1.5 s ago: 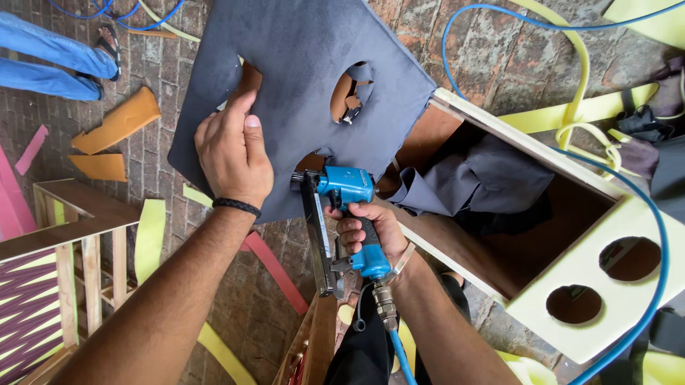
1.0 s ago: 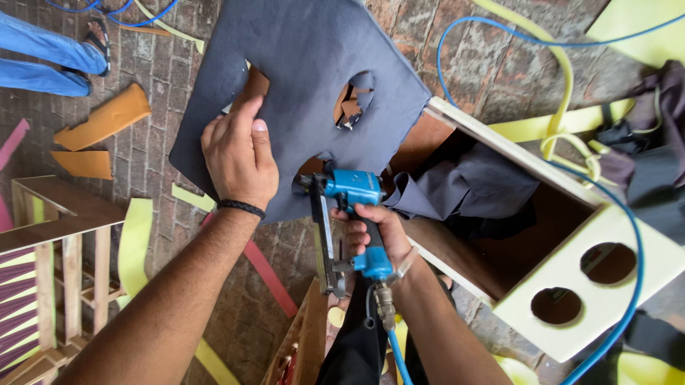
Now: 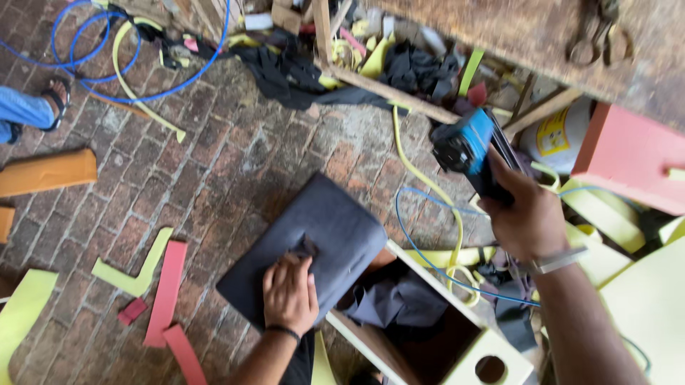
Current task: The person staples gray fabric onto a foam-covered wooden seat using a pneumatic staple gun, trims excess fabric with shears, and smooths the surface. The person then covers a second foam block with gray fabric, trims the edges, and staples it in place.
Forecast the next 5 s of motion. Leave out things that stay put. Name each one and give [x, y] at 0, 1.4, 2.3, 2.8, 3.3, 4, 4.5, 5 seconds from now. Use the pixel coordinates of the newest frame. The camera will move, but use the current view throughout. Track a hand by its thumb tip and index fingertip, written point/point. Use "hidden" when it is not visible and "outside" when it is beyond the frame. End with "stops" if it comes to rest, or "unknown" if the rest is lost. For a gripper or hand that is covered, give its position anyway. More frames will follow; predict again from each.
blue pneumatic staple gun: [476, 158] outside stops
foam-padded wooden console with cup holes: [385, 283] [386, 273] [509, 367] [456, 310] [357, 291] [265, 365] outside outside
gray fabric cover: [396, 303] [396, 303] [396, 303] [432, 302] [329, 249] [262, 290] [262, 290] [137, 288]
left hand: [310, 276]/[306, 257] [344, 299]/[324, 250] [354, 298]/[349, 251] [320, 255]/[315, 208] [203, 191]/[208, 152] [166, 286]/[187, 267] [210, 300]/[216, 266] outside
right hand: [481, 203]/[493, 149] [342, 244]/[384, 218] [361, 303]/[388, 272] [440, 305]/[497, 332] [308, 269]/[305, 260] outside outside outside

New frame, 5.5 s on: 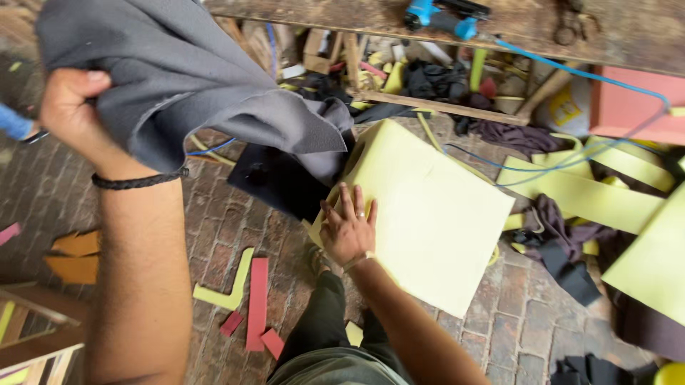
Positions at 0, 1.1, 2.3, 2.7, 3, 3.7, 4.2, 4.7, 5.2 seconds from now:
foam-padded wooden console with cup holes: [391, 209] [344, 192] [384, 247] stops
gray fabric cover: [182, 86] [284, 125] [555, 157] [557, 112] [638, 97] [493, 154] [515, 160] [484, 96] [431, 102]
left hand: [111, 87]/[115, 71] [304, 147]/[303, 141] [566, 143]/[584, 78] [467, 151]/[456, 109] [500, 132]/[491, 132] [441, 210]/[465, 170] [432, 136]/[428, 117] [410, 122]/[414, 89] [428, 87]/[462, 37]
right hand: [323, 225]/[329, 198] [413, 260]/[398, 250] [491, 143]/[488, 142] [629, 120]/[607, 90] outside [537, 153]/[534, 136] [524, 170]/[530, 155] [509, 90]/[496, 66] [450, 110]/[443, 91]

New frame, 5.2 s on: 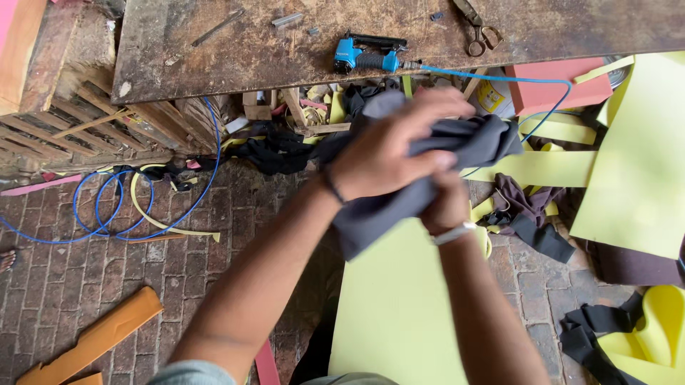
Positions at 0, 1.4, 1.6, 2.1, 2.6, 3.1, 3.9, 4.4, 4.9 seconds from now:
gray fabric cover: [423, 160] [491, 115] [511, 122] [476, 238] [445, 256] [452, 291] [462, 290] [477, 282] [473, 287]
left hand: [427, 159]/[446, 114] [377, 88]/[390, 71] [447, 162]/[460, 154] [404, 261]/[417, 230] [349, 320]/[350, 295] [458, 237]/[459, 216] [449, 298]/[457, 300] [496, 321]/[495, 320] [429, 261]/[431, 229]
right hand: [442, 163]/[425, 143] [631, 52]/[638, 36] [518, 160]/[519, 151] [475, 236]/[471, 227] [477, 230]/[470, 218] [478, 263]/[469, 249] [494, 304]/[480, 286] [478, 308]/[461, 288] [481, 293]/[463, 273]

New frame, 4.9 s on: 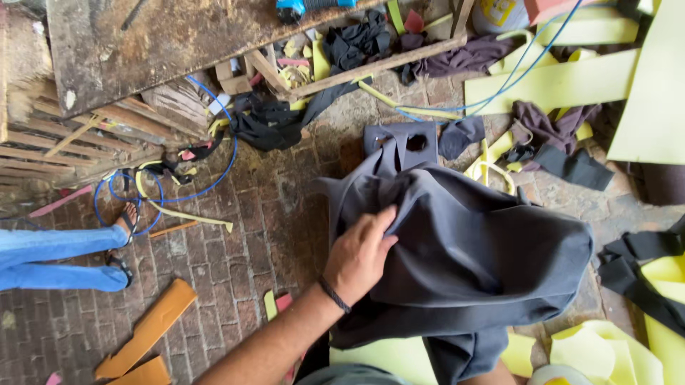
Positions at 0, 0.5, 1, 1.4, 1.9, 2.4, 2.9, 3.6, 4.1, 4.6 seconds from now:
gray fabric cover: [455, 257] [445, 248] [431, 241] [415, 199] [423, 250] [415, 260] [413, 255] [415, 248] [416, 252] [407, 250]
left hand: [398, 237]/[393, 202] [379, 215]/[380, 188] [318, 244]/[326, 246] [248, 227]/[264, 217] [293, 289]/[299, 282] [355, 167]/[358, 171] [350, 184]/[358, 187] [358, 173]/[368, 169] [340, 170]/[341, 176] [307, 188]/[299, 170]
right hand: [469, 258]/[450, 236] [473, 240]/[450, 217] [529, 310]/[494, 291] [539, 237]/[560, 220] [527, 313]/[536, 301] [489, 175]/[490, 169] [490, 170]/[491, 158] [508, 208]/[502, 198] [492, 178]/[499, 169] [501, 192]/[510, 170]

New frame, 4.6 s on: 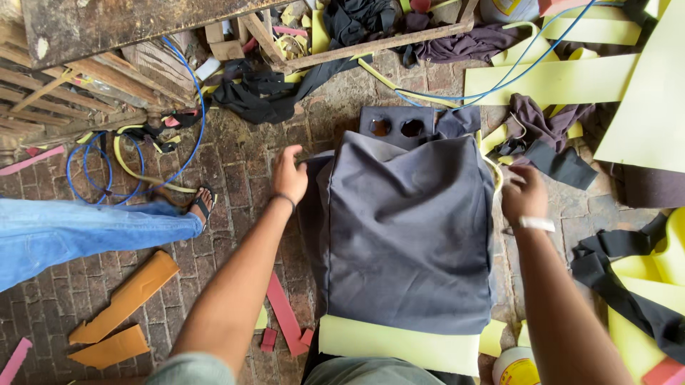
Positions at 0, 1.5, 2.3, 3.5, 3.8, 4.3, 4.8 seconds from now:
foam-padded wooden console with cup holes: [405, 241] [405, 241] [405, 241] [405, 241] [405, 241] [397, 234] [395, 222]
gray fabric cover: [405, 235] [414, 267] [414, 261] [416, 252] [417, 244] [424, 252] [422, 239]
left hand: [306, 167]/[299, 148] [356, 275]/[344, 276] [498, 249]/[488, 249] [484, 189]/[461, 183] [476, 180]/[464, 168] [470, 251]/[486, 214] [441, 327]/[438, 322]
right hand: [500, 183]/[511, 162] [505, 249]/[499, 245] [458, 171]/[451, 174] [462, 166]/[464, 168] [460, 167]/[461, 165] [467, 346]/[484, 299] [471, 326]/[476, 323]

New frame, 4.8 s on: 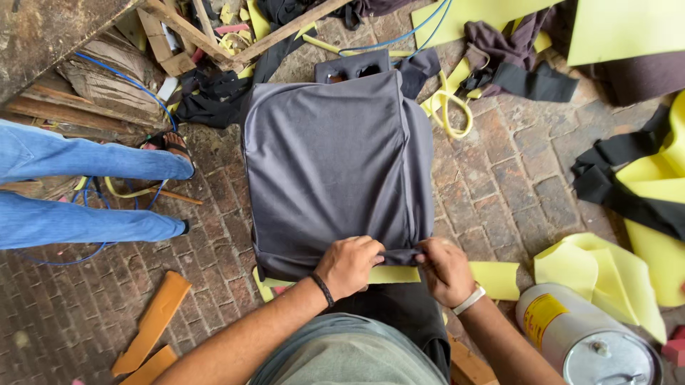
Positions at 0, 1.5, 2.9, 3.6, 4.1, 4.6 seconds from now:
foam-padded wooden console with cup holes: [337, 176] [282, 128] [311, 103] [310, 42] stops
gray fabric cover: [337, 176] [300, 155] [356, 165] [367, 172] [358, 127] [364, 106]
left hand: [381, 263]/[377, 259] [282, 97]/[284, 94] [317, 108]/[319, 116] [401, 120]/[400, 129] [386, 78]/[386, 83] [362, 77]/[364, 75]
right hand: [413, 255]/[416, 250] [250, 111]/[271, 102] [393, 102]/[392, 107] [419, 126]/[420, 130] [431, 107]/[427, 110] [416, 138]/[420, 125]

